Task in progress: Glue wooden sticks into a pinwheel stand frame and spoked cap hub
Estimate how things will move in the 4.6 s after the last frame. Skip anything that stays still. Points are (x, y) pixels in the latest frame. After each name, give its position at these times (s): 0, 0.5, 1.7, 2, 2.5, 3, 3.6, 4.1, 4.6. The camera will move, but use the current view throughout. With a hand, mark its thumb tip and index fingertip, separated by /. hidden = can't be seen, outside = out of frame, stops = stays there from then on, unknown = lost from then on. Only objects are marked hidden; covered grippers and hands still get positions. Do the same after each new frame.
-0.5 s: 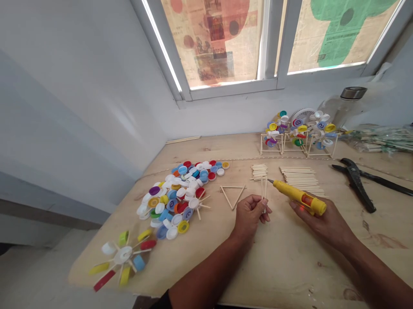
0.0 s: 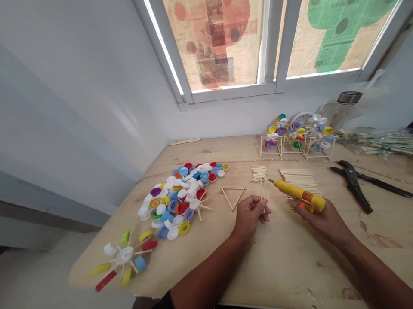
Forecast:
yellow hot glue gun: (300, 195) outside (382, 193) (373, 197) stops
thin wooden stick: (265, 192) (266, 195) (267, 194) (266, 194) (273, 193) stops
right hand: (291, 204)/(292, 207) (393, 184)/(400, 176) unknown

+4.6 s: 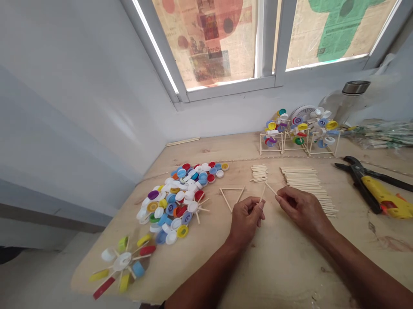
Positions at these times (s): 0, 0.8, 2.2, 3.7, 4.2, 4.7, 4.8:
thin wooden stick: (261, 197) (263, 199) (258, 207) (259, 205) stops
thin wooden stick: (274, 192) (276, 192) (270, 205) (269, 204) (267, 201) stops
left hand: (266, 202)/(267, 207) (267, 203)/(268, 207) (256, 209)/(258, 209) stops
right hand: (277, 198)/(280, 203) (279, 197)/(282, 203) (274, 207)/(276, 210) (274, 207)/(270, 204) stops

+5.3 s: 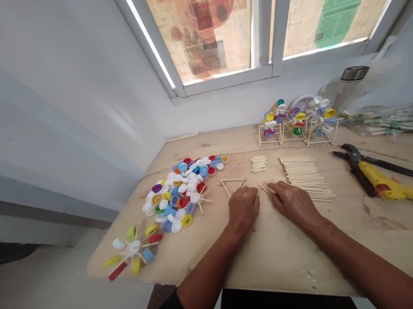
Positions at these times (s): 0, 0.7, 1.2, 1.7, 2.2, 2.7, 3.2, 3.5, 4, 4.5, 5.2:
thin wooden stick: hidden hidden hidden hidden hidden hidden hidden hidden hidden (311, 186) (304, 180)
left hand: (256, 198)/(259, 195) (250, 188)/(254, 187) (254, 189)/(257, 189) (255, 191)/(258, 192) (258, 193)/(260, 194) (258, 194)/(261, 194) (259, 194)/(262, 195) (260, 194)/(263, 195) (259, 195)/(262, 195) (259, 194)/(262, 194) (254, 190)/(257, 191)
right hand: (275, 193)/(268, 188) (285, 177)/(283, 179) (322, 166)/(320, 170) (319, 180)/(322, 184) (322, 181)/(319, 182) (314, 187)/(312, 190) (315, 187)/(315, 191) (316, 187)/(316, 191) (315, 187)/(316, 192) (316, 185)/(315, 187) (310, 184)/(311, 186)

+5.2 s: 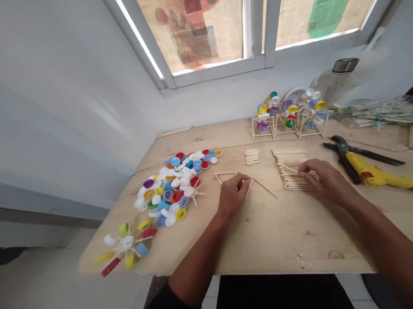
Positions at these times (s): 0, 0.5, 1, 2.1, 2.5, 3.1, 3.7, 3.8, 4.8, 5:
thin wooden stick: (294, 171) (262, 188) (256, 192) (254, 199) (254, 198) (258, 198) stops
left hand: (247, 181)/(250, 183) (238, 190)/(243, 189) (236, 200)/(239, 201) (237, 205)/(242, 205) (238, 205)/(243, 204) stops
right hand: (300, 174)/(301, 176) (275, 186)/(279, 193) (269, 192)/(272, 197) (267, 194)/(272, 201) (266, 195)/(272, 201) (282, 185)/(277, 189) (276, 190)/(277, 197) stops

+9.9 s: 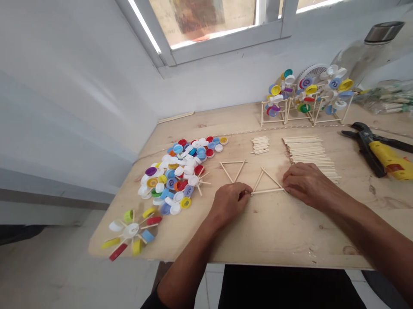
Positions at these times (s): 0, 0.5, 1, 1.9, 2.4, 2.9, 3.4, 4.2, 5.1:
left hand: (245, 196)/(252, 194) (246, 195)/(252, 194) (246, 195)/(252, 194) (260, 193)/(262, 194) stops
right hand: (286, 186)/(286, 192) (286, 187)/(286, 191) (287, 187)/(287, 192) (288, 187)/(285, 191) (287, 186)/(286, 191) (292, 181)/(289, 186) (301, 172)/(296, 174) (298, 166)/(295, 175) (296, 171)/(310, 187)

